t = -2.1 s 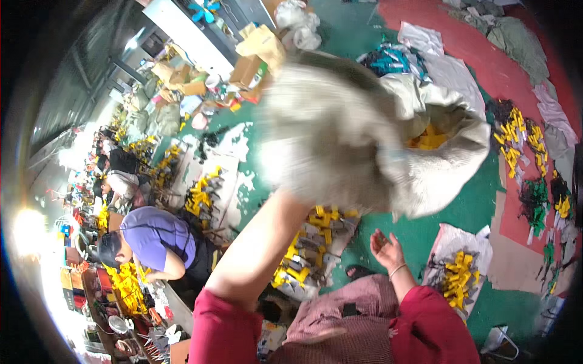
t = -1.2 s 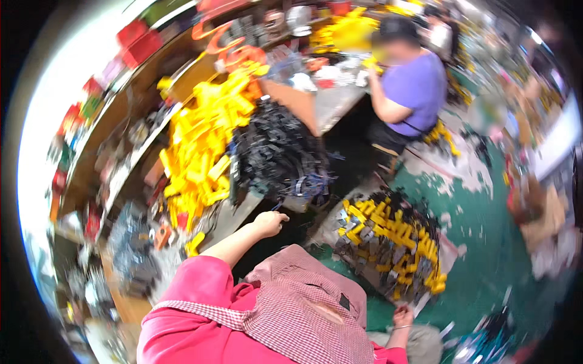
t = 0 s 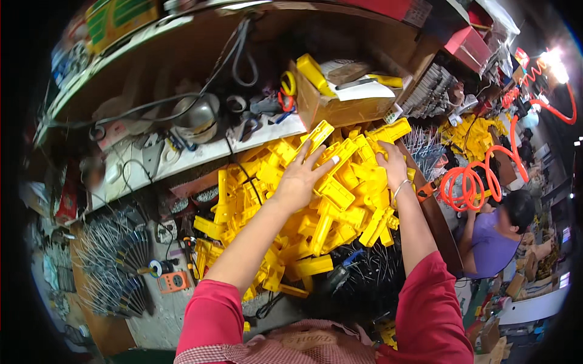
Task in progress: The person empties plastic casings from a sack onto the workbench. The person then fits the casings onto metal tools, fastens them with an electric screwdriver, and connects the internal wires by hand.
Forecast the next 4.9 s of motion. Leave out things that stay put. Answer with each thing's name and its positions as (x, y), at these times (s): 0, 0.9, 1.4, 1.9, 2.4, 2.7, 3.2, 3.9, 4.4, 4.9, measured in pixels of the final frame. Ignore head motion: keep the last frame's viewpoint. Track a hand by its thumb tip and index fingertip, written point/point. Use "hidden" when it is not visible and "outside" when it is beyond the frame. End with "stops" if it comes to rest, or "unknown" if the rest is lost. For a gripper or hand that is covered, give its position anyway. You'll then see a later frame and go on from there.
pile of yellow plastic casings: (314, 196) (343, 188) (341, 196) (322, 204) (297, 220) (297, 220) (296, 218) (306, 212) (302, 209) (309, 209)
black electric screwdriver: (335, 278) (335, 278) (335, 278) (335, 278) (335, 278) (335, 278) (335, 278) (352, 308) (388, 272) (425, 240)
left hand: (317, 194)/(336, 159) (339, 165)/(366, 148) (340, 175)/(352, 145) (313, 150)/(326, 128) (258, 318)/(252, 303) (280, 307)/(275, 297) (291, 270)/(291, 247) (279, 264)/(279, 244) (298, 251)/(289, 236) (303, 229)/(290, 214)
right hand: (380, 154)/(386, 139) (392, 148)/(389, 130) (385, 223)/(396, 187) (398, 166)/(392, 145) (337, 294)/(335, 288) (330, 296)/(334, 291) (327, 291)/(331, 292) (349, 319)/(368, 299) (372, 271)/(400, 253) (419, 232)/(438, 213)

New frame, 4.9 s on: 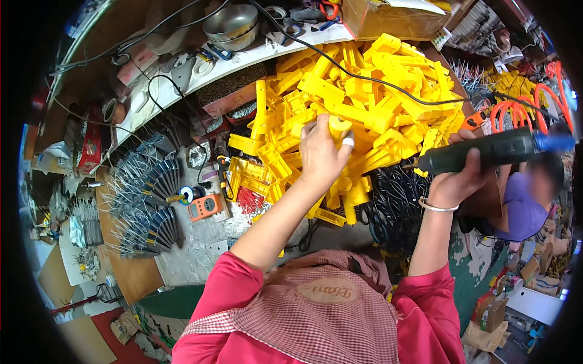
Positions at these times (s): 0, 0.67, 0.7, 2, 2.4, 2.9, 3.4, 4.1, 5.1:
black electric screwdriver: (483, 152) (411, 189) (411, 188) (395, 194) stops
left hand: (348, 137)/(335, 120) (315, 107)/(329, 84) (312, 107)/(327, 82) (269, 173)/(273, 162) (252, 138)/(248, 128) (293, 111)/(299, 89) (309, 229)/(311, 218) (282, 238)/(271, 222) (358, 77)/(347, 51)
right hand: (474, 147)/(490, 136) (402, 192)/(422, 184) (401, 194)/(422, 186) (368, 163)/(373, 164) (381, 231)/(381, 218) (444, 100)/(444, 86) (339, 212)/(340, 205) (347, 225)/(350, 223) (418, 88)/(433, 71)

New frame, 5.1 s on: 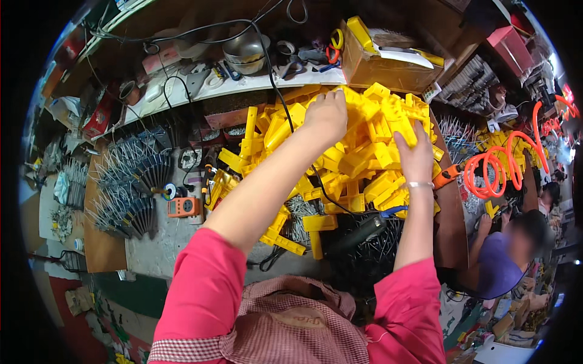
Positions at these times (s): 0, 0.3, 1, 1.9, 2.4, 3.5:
pile of yellow plastic casings: (346, 150) (345, 152) (323, 159) (318, 161) stops
dark stool with beaded cushion: hidden hidden (216, 311) (251, 315) (243, 311) (230, 312)
left hand: (343, 120)/(339, 95) (324, 127)/(335, 108) (199, 290)/(200, 278) (249, 324)/(239, 333) (251, 305)/(235, 311) (238, 293)/(239, 289)
right hand: (397, 137)/(416, 123) (401, 151)/(417, 134) (410, 143)/(411, 132) (294, 266)/(300, 273) (304, 261)/(311, 268) (326, 275)/(331, 268)

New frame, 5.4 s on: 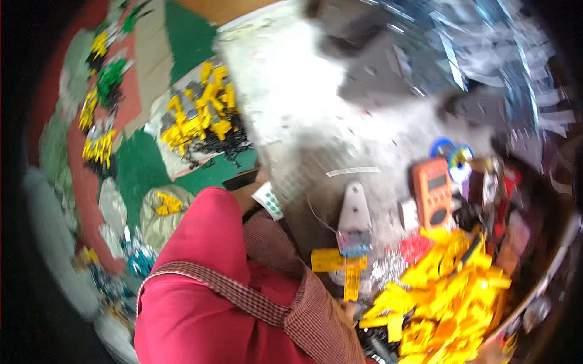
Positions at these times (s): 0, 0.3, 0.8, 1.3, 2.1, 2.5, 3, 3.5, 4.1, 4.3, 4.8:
metal tool with yellow lower casing: (353, 251) (353, 251) (353, 251) (353, 251) (351, 244) (331, 257) stops
yellow plastic casing cover: hidden (396, 301) (396, 301) (396, 301) (352, 305) (352, 324) (336, 308) (362, 329) (328, 272) stops
left hand: (268, 220)/(270, 209) (262, 222)/(267, 213) (267, 168)/(276, 161) (280, 242)/(299, 247) (341, 243)/(368, 262) (318, 269)/(340, 278) (317, 272)/(339, 274) (319, 272)/(339, 274) (289, 266)/(302, 268) (300, 278)/(320, 283) (299, 281)/(316, 275)
right hand: (330, 302)/(332, 306) (330, 296)/(323, 299) (335, 295)/(329, 295) (367, 311)/(374, 311) (349, 290)/(361, 289) (347, 300)/(358, 297) (345, 297)/(353, 296) (360, 309)/(376, 306) (332, 278)/(349, 276) (335, 277)/(352, 275) (336, 279)/(348, 274)

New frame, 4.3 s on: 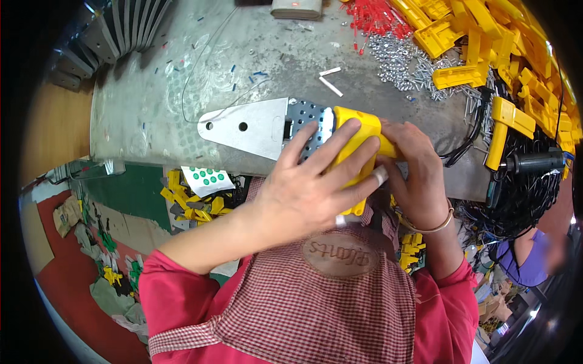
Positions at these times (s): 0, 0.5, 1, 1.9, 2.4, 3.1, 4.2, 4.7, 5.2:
metal tool with yellow lower casing: (328, 133) (320, 136) (315, 132) (348, 134) (357, 136) (353, 136) stops
yellow plastic casing cover: (357, 153) (349, 153) (344, 152) (377, 153) (385, 149) (379, 151) (376, 152) stops
left hand: (346, 209)/(368, 183) (353, 215)/(360, 184) (352, 216)/(359, 183) (356, 201)/(382, 182) (368, 204)/(394, 188) (365, 200)/(393, 186) (364, 201)/(384, 186) (360, 202)/(388, 184) (361, 200)/(391, 181)
right hand: (382, 158)/(383, 125) (383, 156)/(381, 131) (375, 136)/(373, 130) (448, 89)/(451, 84) (405, 126)/(397, 114) (445, 136)/(450, 136) (449, 157)/(449, 150) (435, 173)/(442, 167) (468, 123)/(470, 115)

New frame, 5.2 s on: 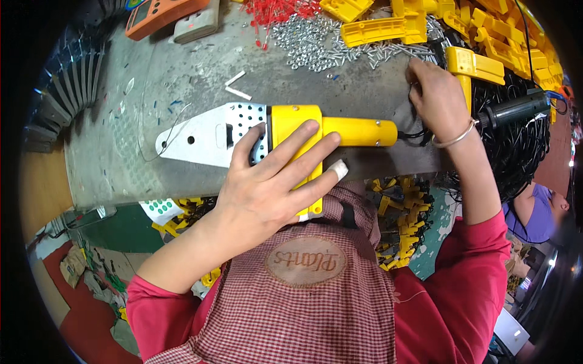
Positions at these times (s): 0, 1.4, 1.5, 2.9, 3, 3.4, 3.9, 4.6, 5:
small bunch of silver screws: hidden hidden hidden hidden hidden (403, 89) (324, 114) (320, 110) (313, 105)
left hand: (302, 200)/(327, 173) (290, 221)/(321, 165) (296, 223)/(320, 165) (317, 147)/(347, 120) (317, 144)/(347, 120) (310, 146)/(337, 118) (322, 124)/(326, 106) (320, 121)/(322, 105) (316, 117)/(322, 100)
right hand: (417, 85)/(417, 75) (355, 167)/(349, 152) (377, 141)/(371, 126) (413, 76)/(419, 76) (408, 75)/(416, 76) (402, 92)/(412, 91) (359, 147)/(366, 135) (356, 155)/(366, 150) (343, 153)/(354, 149)

